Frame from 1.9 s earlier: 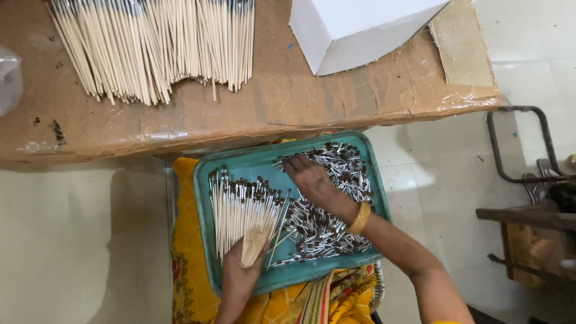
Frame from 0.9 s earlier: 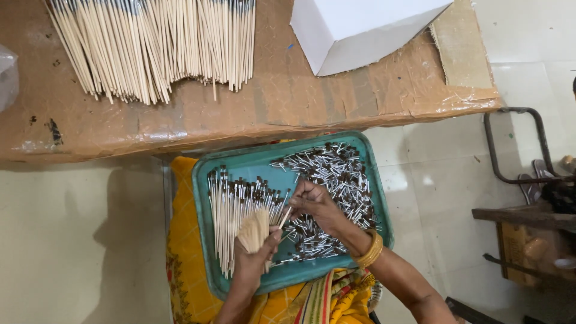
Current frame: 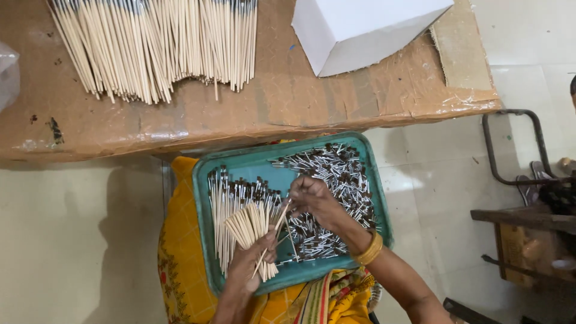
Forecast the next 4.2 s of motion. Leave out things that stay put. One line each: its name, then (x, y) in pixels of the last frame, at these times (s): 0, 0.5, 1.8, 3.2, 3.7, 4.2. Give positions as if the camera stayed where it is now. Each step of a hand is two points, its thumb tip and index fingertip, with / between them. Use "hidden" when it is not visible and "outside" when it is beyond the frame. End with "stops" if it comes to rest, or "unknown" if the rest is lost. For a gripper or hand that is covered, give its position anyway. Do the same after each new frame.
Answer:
brush head with metal ferrule: hidden hidden hidden (296, 167) (294, 200) (291, 204)
left hand: (272, 237)/(273, 230) (274, 239)/(275, 232) (269, 240)/(267, 231) (261, 237)/(262, 227) (274, 235)/(276, 231) (270, 239)/(272, 235)
right hand: (293, 193)/(293, 194) (298, 197)/(300, 201) (296, 179)/(296, 177) (294, 171)/(294, 167) (296, 195)/(295, 199) (289, 200)/(290, 200)

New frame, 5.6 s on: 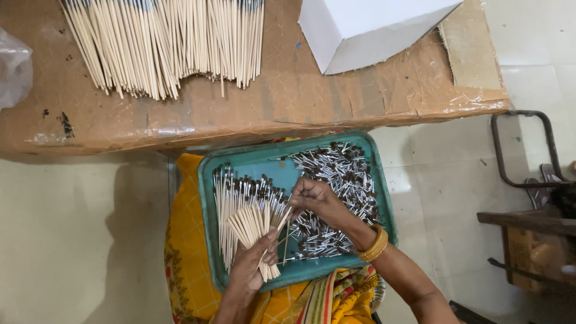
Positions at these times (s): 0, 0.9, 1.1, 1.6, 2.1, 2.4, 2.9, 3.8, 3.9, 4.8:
bundle of wooden brush handles: (253, 234) (245, 231) (251, 231) (277, 244) (271, 244) (244, 240) (244, 237) (256, 231) (259, 232) (245, 231)
brush head with metal ferrule: hidden (287, 179) (293, 195) (288, 205) (285, 209) hidden hidden hidden hidden hidden
left hand: (274, 235)/(275, 231) (266, 235)/(267, 233) (271, 235)/(274, 226) (278, 242)/(274, 229) (267, 251)/(261, 231) (259, 243)/(257, 234) (260, 240)/(257, 232) (279, 235)/(278, 230) (280, 236)/(271, 229) (267, 234)/(261, 233)
right hand: (295, 197)/(296, 198) (287, 182)/(288, 181) (295, 188)/(294, 192) (289, 199)/(288, 203) (286, 203)/(286, 208) (308, 175)/(301, 168) (288, 172)/(284, 168) (298, 200)/(298, 202) (298, 202)/(298, 206) (302, 166)/(302, 159)

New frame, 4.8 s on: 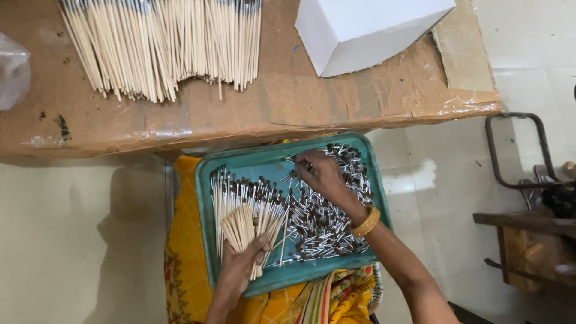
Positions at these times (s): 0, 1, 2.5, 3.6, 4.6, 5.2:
bundle of wooden brush handles: (241, 234) (251, 241) (248, 242) (277, 243) (253, 235) (243, 238)
left hand: (263, 237)/(257, 236) (266, 246)/(265, 248) (260, 249)/(258, 239) (277, 246)/(277, 232) (275, 237)/(275, 231) (266, 243)/(267, 237)
right hand: (297, 169)/(297, 162) (303, 186)/(290, 178) (294, 185)/(288, 177) (291, 201)/(290, 205) (295, 195)/(295, 197) (282, 206)/(283, 209)

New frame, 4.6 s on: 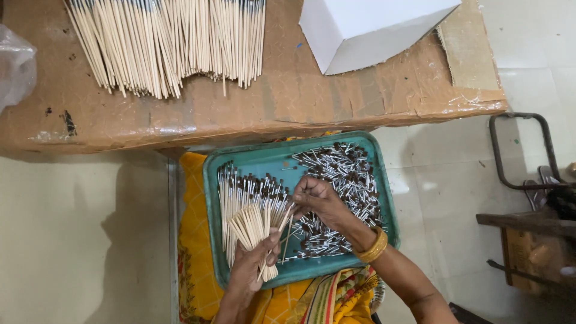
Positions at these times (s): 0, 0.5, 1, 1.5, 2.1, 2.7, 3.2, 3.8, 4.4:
bundle of wooden brush handles: (254, 234) (244, 237) (213, 273) (190, 299) (256, 232) (245, 242) (250, 232) (254, 238) (226, 237)
brush head with metal ferrule: hidden hidden hidden (218, 230) (295, 210) hidden hidden hidden hidden
right hand: (297, 194)/(296, 196) (283, 206)/(284, 208) (228, 244)/(227, 240) (214, 242)/(214, 238) (297, 201)/(298, 203) (299, 188)/(294, 183) (293, 192)/(291, 195) (282, 182)/(283, 180) (288, 166)/(288, 161)

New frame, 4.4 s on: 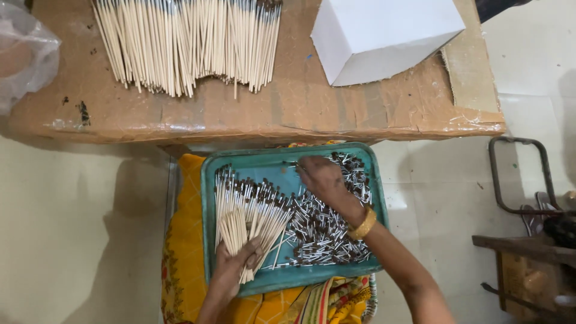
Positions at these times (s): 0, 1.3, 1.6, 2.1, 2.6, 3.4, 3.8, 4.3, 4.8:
bundle of wooden brush handles: (237, 238) (240, 238) (249, 234) (252, 232) (244, 238) (257, 230) (279, 242) (249, 234) (259, 226)
brush head with metal ferrule: hidden hidden hidden hidden hidden (299, 198) (293, 209) hidden hidden
left hand: (256, 241)/(257, 241) (254, 244)/(257, 240) (268, 237)/(269, 234) (277, 237)/(275, 230) (251, 243)/(245, 231) (276, 233)/(280, 226) (276, 245)/(277, 229) (261, 240)/(265, 238) (281, 232)/(283, 228)
right hand: (301, 173)/(301, 168) (291, 177)/(292, 170) (295, 195)/(292, 197) (290, 207)/(292, 211) (292, 177)/(290, 169) (304, 192)/(304, 194) (295, 201)/(297, 204) (314, 168)/(313, 163) (306, 193)/(304, 196)

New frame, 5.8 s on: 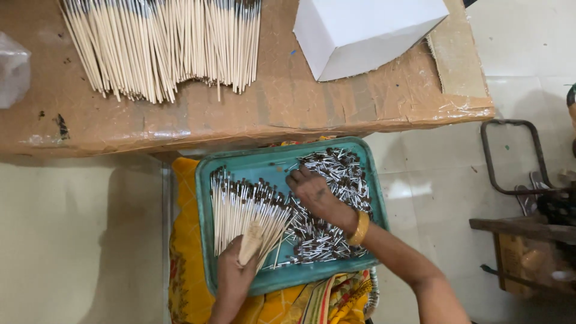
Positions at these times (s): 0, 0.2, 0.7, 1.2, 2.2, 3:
bundle of wooden brush handles: (250, 243) (239, 237) (254, 233) (267, 235) (251, 228) (249, 233)
left hand: (258, 250)/(255, 238) (253, 241)/(248, 231) (278, 239)/(276, 232) (273, 241)/(267, 228) (276, 237)/(275, 225) (268, 235)/(271, 232)
right hand: (292, 190)/(286, 182) (296, 183)/(288, 174) (299, 193)/(297, 196) (284, 200)/(285, 202) (295, 192)/(296, 197) (293, 185)/(293, 184)

